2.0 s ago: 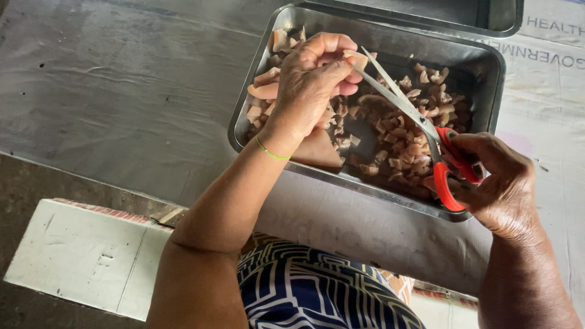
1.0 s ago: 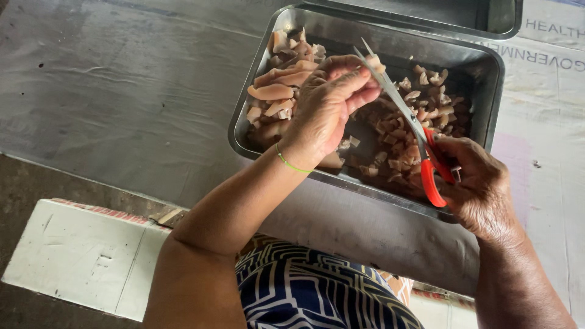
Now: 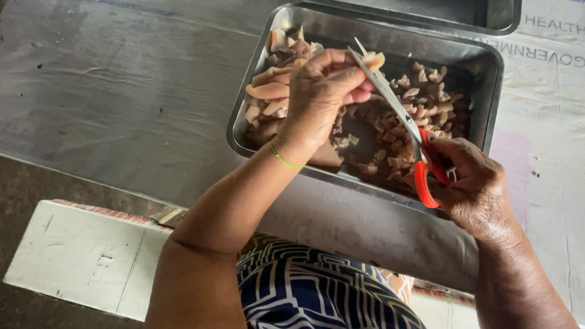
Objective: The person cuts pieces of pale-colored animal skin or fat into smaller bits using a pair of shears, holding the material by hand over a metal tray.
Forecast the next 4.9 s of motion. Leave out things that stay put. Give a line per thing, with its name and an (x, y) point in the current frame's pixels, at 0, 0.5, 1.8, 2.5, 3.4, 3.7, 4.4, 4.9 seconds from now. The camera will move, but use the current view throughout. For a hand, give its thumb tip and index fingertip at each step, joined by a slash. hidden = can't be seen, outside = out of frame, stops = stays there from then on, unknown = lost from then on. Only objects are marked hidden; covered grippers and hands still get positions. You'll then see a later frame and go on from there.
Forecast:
red-handled scissors: (408, 120) (487, 97) (415, 120) (420, 117) (414, 114) (423, 113) (413, 117) (420, 113)
short strip of pale skin: hidden hidden (369, 70) (361, 72) (360, 57) (353, 62) (360, 64) (354, 63)
left hand: (363, 65)/(366, 62) (391, 97)/(386, 94) (365, 80)/(370, 79) (352, 75)/(357, 77) (349, 64)/(355, 61) (346, 64)/(346, 38) (350, 68)/(341, 35) (353, 64)/(353, 71)
right hand: (421, 173)/(430, 143) (476, 147)/(490, 132) (436, 168)/(445, 139) (436, 166)/(448, 142) (435, 163)/(443, 141) (445, 165)/(453, 142) (440, 164)/(443, 141) (444, 161)/(447, 143)

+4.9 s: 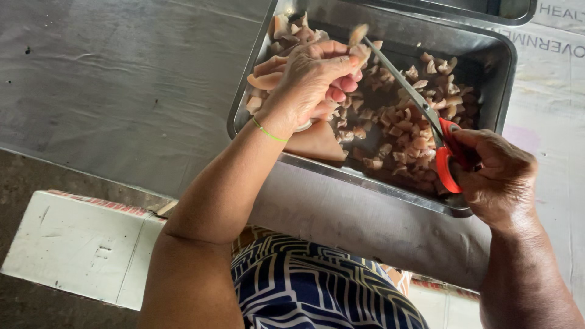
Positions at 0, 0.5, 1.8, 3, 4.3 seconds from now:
red-handled scissors: (426, 108) (423, 121) (424, 128) (417, 119) (508, 91)
short strip of pale skin: (359, 54) (359, 50) (361, 67) (368, 57) hidden
left hand: (358, 55)/(358, 62) (360, 48)/(362, 54) (361, 68)/(364, 72) (360, 62)/(363, 55) (366, 86)/(359, 79)
right hand: (448, 157)/(452, 139) (443, 173)/(449, 141) (448, 178)/(446, 147) (429, 175)/(440, 142) (490, 131)/(511, 117)

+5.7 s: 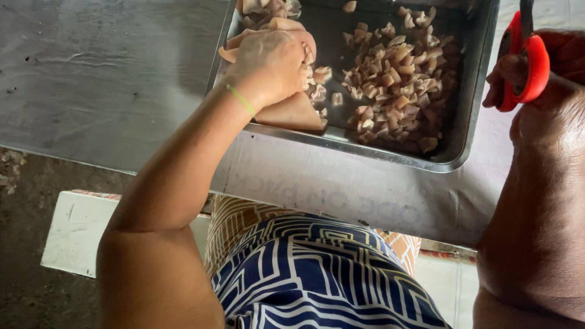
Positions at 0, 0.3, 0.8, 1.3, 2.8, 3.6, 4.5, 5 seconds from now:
red-handled scissors: (526, 23) (518, 18) (427, 50) (379, 80) (392, 71) (413, 52) (398, 62) (393, 70)
long strip of pale skin: (305, 50) (306, 36) (299, 3) (319, 23) (299, 40) hidden hidden hidden
curled strip of fatty skin: hidden hidden hidden hidden hidden (271, 70) (342, 20) (346, 28)
left hand: (304, 76)/(293, 70) (304, 39)/(299, 44) outside (326, 6)/(315, 6) (298, 16)/(295, 27) (266, 74)/(257, 70) (326, 13)/(336, 13) (332, 23)/(342, 35)
right hand: (511, 69)/(501, 70) (501, 70)/(508, 54) (453, 110)/(459, 70) (412, 123)/(409, 85) (429, 114)/(428, 85) (437, 114)/(450, 76) (427, 117)/(431, 73) (417, 122)/(422, 91)

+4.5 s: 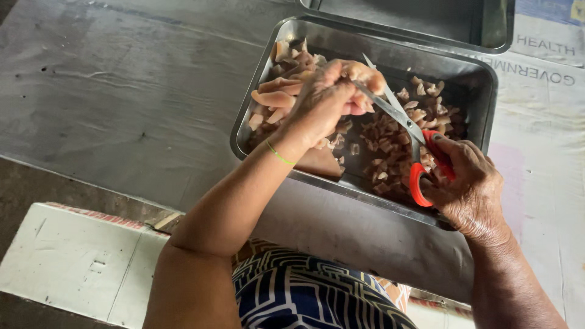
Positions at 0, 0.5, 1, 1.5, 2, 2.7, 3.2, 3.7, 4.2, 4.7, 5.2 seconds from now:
red-handled scissors: (409, 124) (405, 131) (443, 120) (421, 131) (413, 131) (412, 134) (417, 131) (426, 127) (410, 129) (424, 124) (417, 132)
curled strip of fatty skin: (367, 84) (372, 93) (358, 98) (363, 80) (370, 89) (369, 90) (366, 86) (357, 86) (374, 92) (367, 88) (362, 83)
left hand: (355, 77)/(363, 78) (361, 87)/(367, 97) (360, 85)/(360, 94) (358, 82)/(361, 78) (367, 91)/(369, 93) (361, 89)/(366, 81) (359, 100)/(362, 91) (354, 82)/(357, 81) (360, 84)/(371, 85) (361, 85)/(367, 86) (362, 83)/(364, 84)
right hand: (430, 173)/(437, 138) (422, 178)/(429, 152) (442, 172)/(457, 157) (444, 183)/(448, 149) (437, 181)/(442, 150) (428, 185)/(439, 151) (452, 184)/(446, 153) (438, 174)/(448, 156) (430, 179)/(437, 149) (436, 172)/(446, 156) (438, 174)/(449, 150)

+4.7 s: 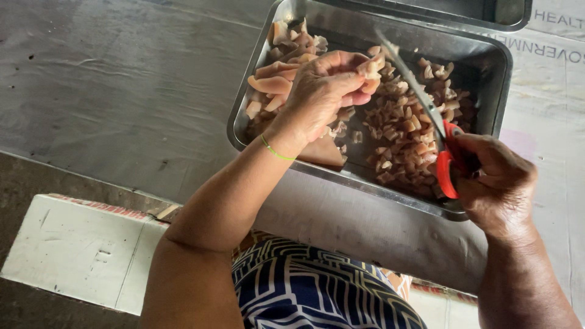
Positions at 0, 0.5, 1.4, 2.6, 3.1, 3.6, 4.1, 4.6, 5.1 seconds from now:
red-handled scissors: (431, 110) (424, 118) (433, 117) (421, 120) (418, 115) (435, 112) (417, 118) (422, 126) (502, 102)
curled strip of fatty skin: (371, 71) (367, 65) (365, 59) (353, 56) (374, 63) (367, 66) (371, 68) (360, 60) hidden
left hand: (365, 68)/(371, 69) (366, 65)/(368, 67) (356, 61)/(365, 56) (353, 59)/(356, 54) (365, 72)/(373, 77) (366, 67)/(372, 68) (367, 71)/(372, 72) (357, 60)/(361, 58) (352, 57)/(361, 42)
right hand: (443, 161)/(455, 143) (446, 163)/(459, 138) (442, 174)/(461, 140) (439, 174)/(450, 138) (437, 172)/(445, 138) (438, 166)/(453, 148) (431, 169)/(449, 141) (436, 176)/(443, 149) (492, 144)/(510, 127)

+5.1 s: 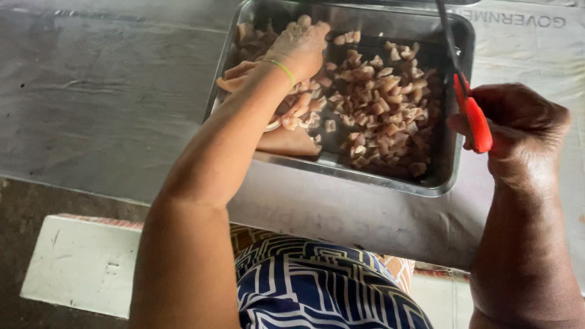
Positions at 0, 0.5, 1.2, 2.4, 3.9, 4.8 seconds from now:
red-handled scissors: (459, 73) (475, 72) (492, 65) (480, 59) (388, 99) (401, 98)
small chunk of pale skin: hidden hidden hidden (368, 47) (323, 53) (318, 42)
left hand: (318, 47)/(325, 30) (363, 55)/(368, 46) (376, 92)/(366, 87) (367, 55)/(370, 59) (314, 63)/(328, 58) (310, 45)/(318, 40)
right hand: (454, 117)/(470, 98) (472, 115)/(486, 97) (480, 108)/(496, 93) (478, 107)/(490, 91) (420, 148)/(421, 115) (426, 151)/(429, 115)

